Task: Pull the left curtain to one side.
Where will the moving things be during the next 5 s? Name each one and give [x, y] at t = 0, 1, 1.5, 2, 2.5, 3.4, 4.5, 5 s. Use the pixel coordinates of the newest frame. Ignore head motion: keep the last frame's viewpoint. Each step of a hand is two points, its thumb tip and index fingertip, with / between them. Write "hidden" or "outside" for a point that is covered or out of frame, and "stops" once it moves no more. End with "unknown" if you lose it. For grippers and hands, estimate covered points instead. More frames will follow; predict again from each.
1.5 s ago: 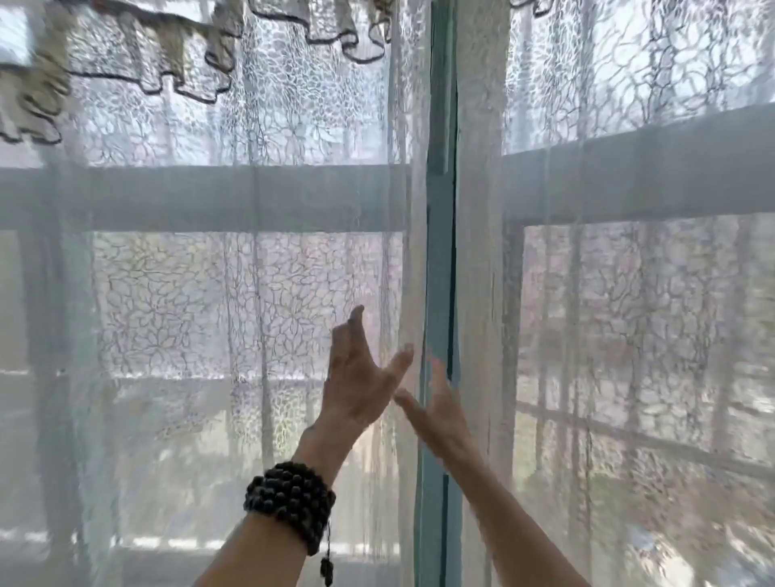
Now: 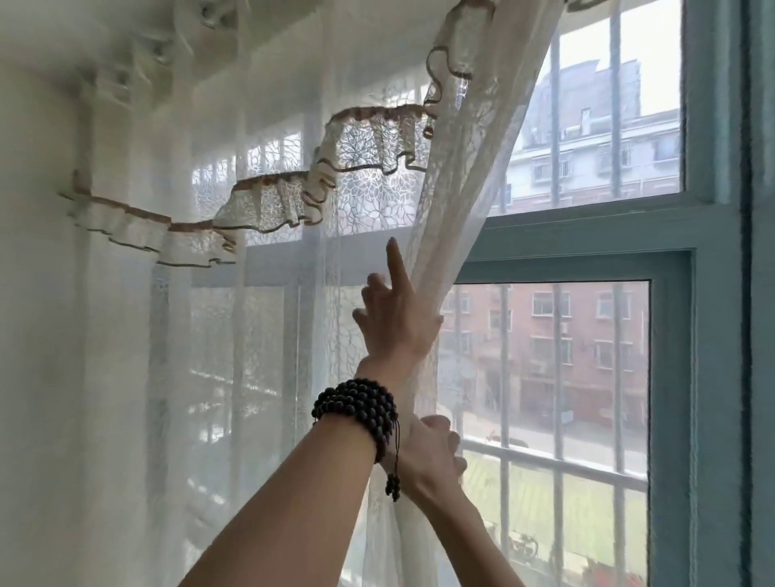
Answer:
sheer lace curtain with ruffle: [291, 266] [267, 276] [251, 284] [223, 279] [161, 274] [157, 283] [121, 290] [109, 288]
left hand: [437, 317]/[386, 244] [360, 311]/[306, 250] [275, 293]/[236, 245] [255, 287]/[221, 268] [189, 284]/[173, 273] [178, 294]/[155, 276] [137, 294]/[107, 280] [125, 294]/[96, 280]
right hand: [371, 432]/[387, 419] [273, 380]/[316, 347] [212, 360]/[268, 339] [187, 348]/[258, 320] [105, 347]/[180, 313] [124, 342]/[135, 354] [95, 338]/[125, 315] [90, 336]/[109, 313]

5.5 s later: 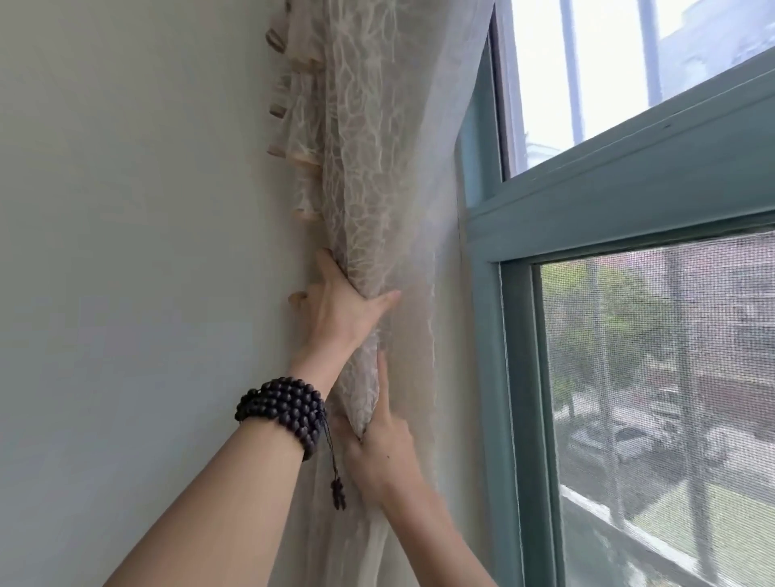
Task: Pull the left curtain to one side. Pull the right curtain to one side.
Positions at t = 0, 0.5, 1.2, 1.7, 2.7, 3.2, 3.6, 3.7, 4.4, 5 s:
sheer lace curtain with ruffle: [375, 266] [358, 262] [356, 239] [351, 249] [364, 301] [389, 377] hidden hidden hidden hidden
left hand: [402, 289]/[331, 257] [379, 302]/[307, 255] [317, 222]/[311, 224] [394, 301]/[333, 248] [407, 420]/[332, 325] [587, 560]/[437, 369] unknown
right hand: [341, 416]/[383, 344] [353, 423]/[361, 354] [348, 439]/[376, 359] [343, 436]/[362, 367] [312, 532]/[403, 419] outside/[516, 575] unknown

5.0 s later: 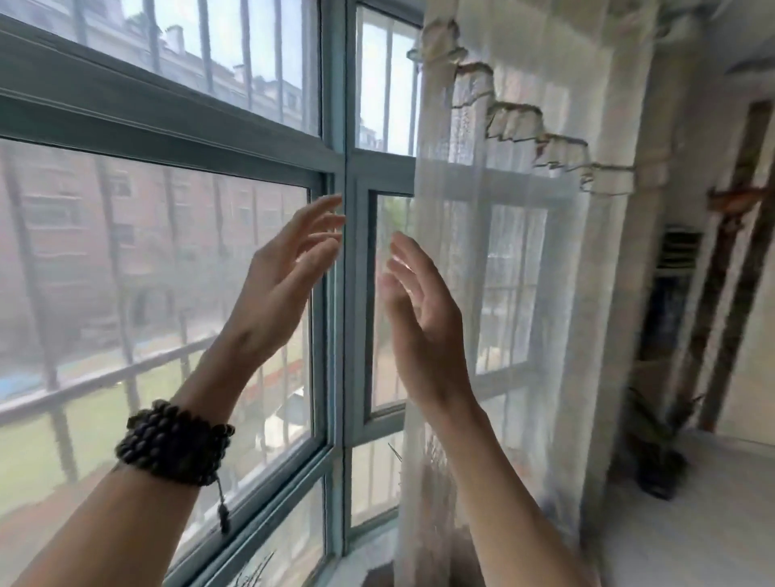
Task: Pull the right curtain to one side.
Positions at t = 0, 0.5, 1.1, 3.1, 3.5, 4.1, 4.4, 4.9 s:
sheer lace curtain with ruffle: [521, 290] [521, 290] [521, 290] [543, 210] [564, 211] [562, 210] [570, 214] [600, 213]
left hand: [335, 239]/[344, 199] [422, 225]/[427, 190] [425, 224]/[412, 206] unknown
right hand: [383, 279]/[388, 232] [463, 256]/[472, 214] [502, 234]/[507, 208] [513, 218]/[543, 194] [534, 201]/[569, 180] [553, 195]/[579, 176] [563, 194]/[588, 182] [601, 193]/[606, 192]

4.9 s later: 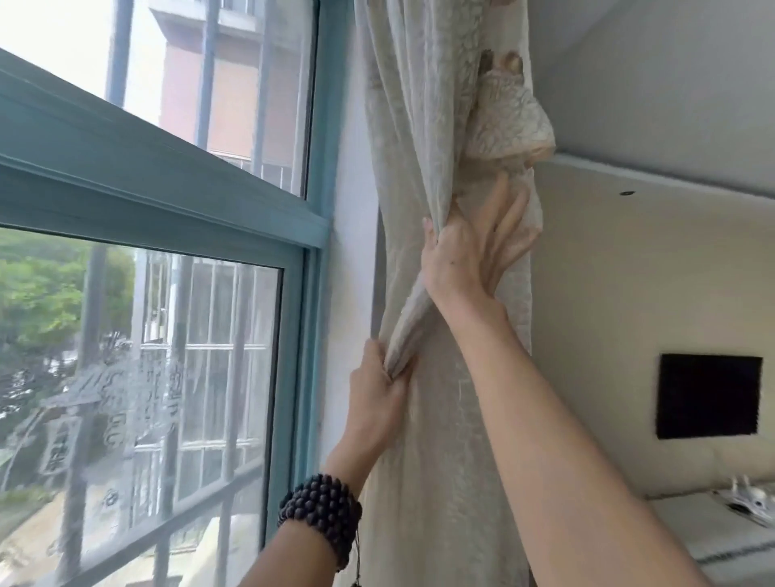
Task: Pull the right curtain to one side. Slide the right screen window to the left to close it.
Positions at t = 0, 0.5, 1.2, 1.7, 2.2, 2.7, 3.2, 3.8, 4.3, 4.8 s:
sheer lace curtain with ruffle: [448, 290] [469, 295] [466, 296] [465, 289] [470, 301] [474, 320] [481, 308] [460, 423] stops
left hand: [419, 355]/[402, 362] [502, 363]/[423, 308] [493, 319]/[432, 281] [456, 324]/[441, 284] [487, 330]/[442, 291] [492, 341]/[431, 298] [451, 348]/[401, 301] [207, 382]/[163, 312] unknown
right hand: [430, 225]/[439, 223] [459, 247]/[461, 238] [462, 264]/[468, 241] [460, 274]/[467, 261] [466, 268]/[479, 260] [454, 283]/[499, 248] [439, 279]/[484, 240] [342, 345]/[344, 297] outside outside

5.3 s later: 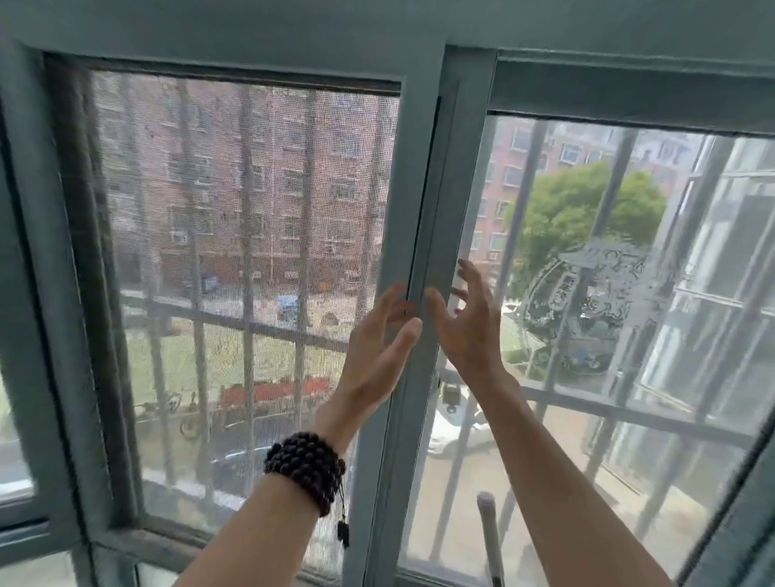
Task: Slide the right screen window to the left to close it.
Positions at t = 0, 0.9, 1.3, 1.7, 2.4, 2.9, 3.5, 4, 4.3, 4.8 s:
teal-framed sliding window panel: [254, 321] [254, 321] [272, 330] [306, 337] [404, 351] [465, 358] [523, 362] [547, 357] [561, 357] [582, 354]
left hand: [420, 315]/[409, 282] [450, 382]/[396, 358] [462, 372]/[411, 352] [481, 398]/[453, 363] [560, 419]/[537, 374] [612, 430]/[583, 382] [690, 451]/[654, 393] [751, 466]/[698, 401] outside/[723, 407] outside/[762, 417]
right hand: [432, 288]/[461, 259] [420, 285]/[434, 281] [439, 290]/[454, 284] [481, 295]/[496, 274] [559, 297]/[611, 257] [614, 303]/[668, 265] [690, 317]/[750, 288] [735, 326]/outside [761, 330]/outside outside

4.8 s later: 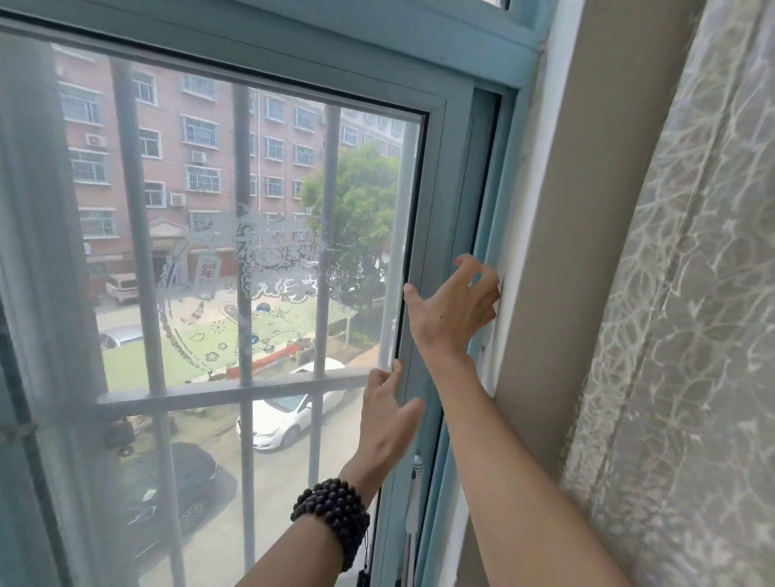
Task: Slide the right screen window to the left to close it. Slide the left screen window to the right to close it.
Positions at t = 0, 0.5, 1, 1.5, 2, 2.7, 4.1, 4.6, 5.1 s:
teal-framed sliding window panel: [236, 345] [235, 345] [259, 353] [259, 353] [259, 353] hidden hidden hidden hidden
left hand: [419, 402]/[402, 356] [416, 408]/[413, 357] [219, 388]/[224, 338] outside unknown
right hand: [407, 285]/[455, 265] [423, 282]/[441, 270] [256, 307]/[266, 280] outside unknown

